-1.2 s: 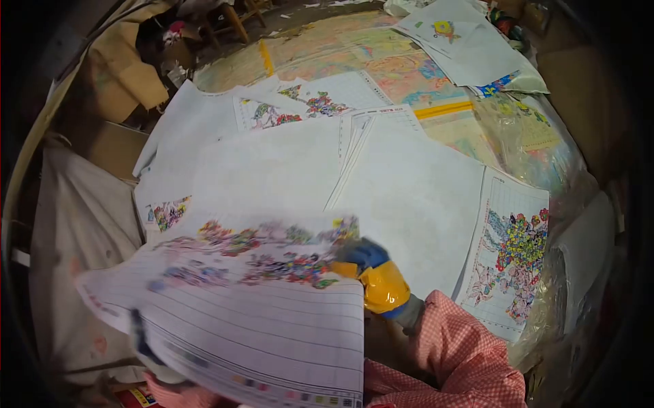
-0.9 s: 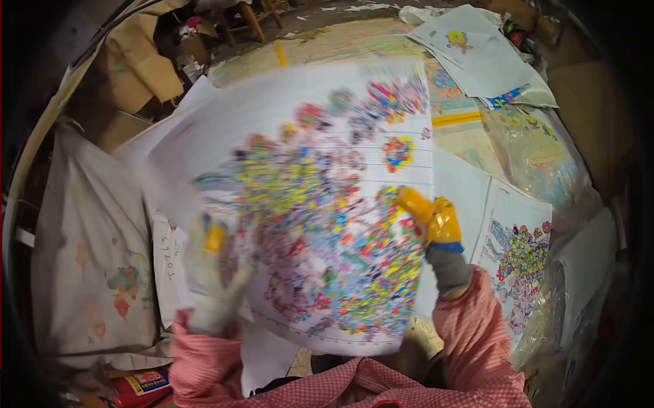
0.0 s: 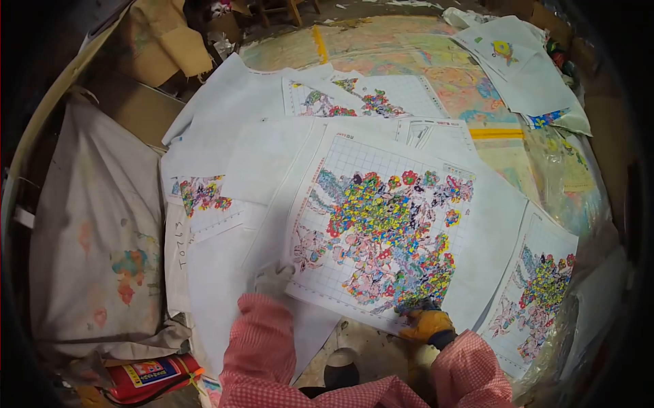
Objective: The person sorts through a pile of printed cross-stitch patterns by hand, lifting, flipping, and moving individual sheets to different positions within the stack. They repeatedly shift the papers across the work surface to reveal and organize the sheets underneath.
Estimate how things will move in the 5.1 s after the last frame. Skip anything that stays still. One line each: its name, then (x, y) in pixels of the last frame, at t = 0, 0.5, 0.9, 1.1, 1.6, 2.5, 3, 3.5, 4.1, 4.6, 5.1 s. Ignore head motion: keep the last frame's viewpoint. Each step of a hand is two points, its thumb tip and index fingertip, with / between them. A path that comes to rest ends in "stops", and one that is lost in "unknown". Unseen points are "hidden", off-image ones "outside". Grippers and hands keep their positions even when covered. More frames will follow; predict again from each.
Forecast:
floral cross-stitch sheet with white back: (378, 233) (508, 249) (497, 283) (476, 269) (441, 251) (446, 255) (423, 255) (440, 246) (446, 234) stops
white-backed cross-stitch sheet: (266, 158) (266, 158) (266, 158) (266, 158) (266, 158) (266, 158) (266, 158) (266, 158) (266, 158) (318, 161) (252, 195)
left hand: (294, 270)/(284, 271) (449, 330)/(457, 309) (475, 302)/(471, 284) (478, 324)/(480, 308) (460, 277)/(453, 279) (447, 265)/(437, 268) (324, 320)/(322, 319) (414, 325)/(405, 324) (345, 243)/(345, 247) (338, 193)/(334, 196) (145, 305)/(162, 252)
right hand: (402, 329)/(409, 312) (552, 281)/(553, 284) (569, 326)/(573, 322) (549, 313)/(554, 302) (478, 308)/(479, 291) (484, 364)/(489, 346) (500, 316)/(499, 311) (527, 342)/(532, 343) (515, 312)/(529, 282) (453, 298)/(450, 269) (445, 307)/(451, 277)

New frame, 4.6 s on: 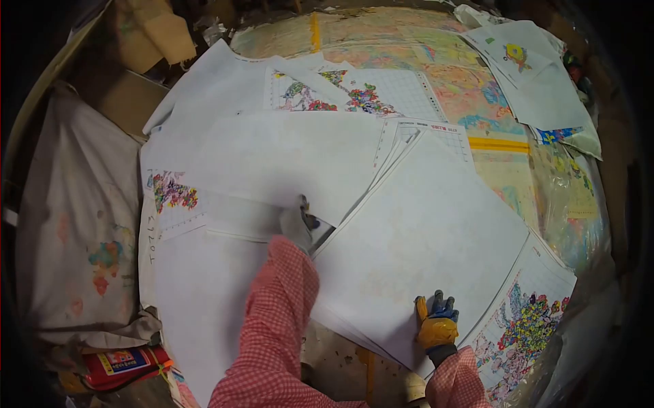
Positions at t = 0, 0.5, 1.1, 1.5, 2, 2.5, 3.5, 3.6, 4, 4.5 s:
white-backed cross-stitch sheet: (286, 163) (165, 255) (209, 339) (199, 340) (179, 374) (140, 392) (167, 378) (152, 375) (163, 367) (486, 318)
gridded cross-stitch sheet with flower clusters: hidden (372, 315) (239, 276) (176, 336) (176, 336) (176, 336) (176, 336) (176, 336) hidden hidden
left hand: (306, 200)/(303, 203) (81, 325)/(90, 279) (233, 364)/(229, 360) (258, 297)/(261, 283) (218, 389)/(216, 386) (206, 385)/(201, 380) (255, 400)/(261, 395) (245, 406)/(246, 404) (331, 384)/(343, 376) (234, 298)/(231, 280)
right hand: (422, 328)/(424, 297) (410, 340)/(422, 308) (333, 373)/(345, 350) (335, 379)/(343, 360) (333, 379)/(334, 358) (310, 399)/(311, 360) (311, 385)/(296, 366) (297, 376)/(296, 357) (349, 360)/(342, 307) (547, 382)/(557, 368)

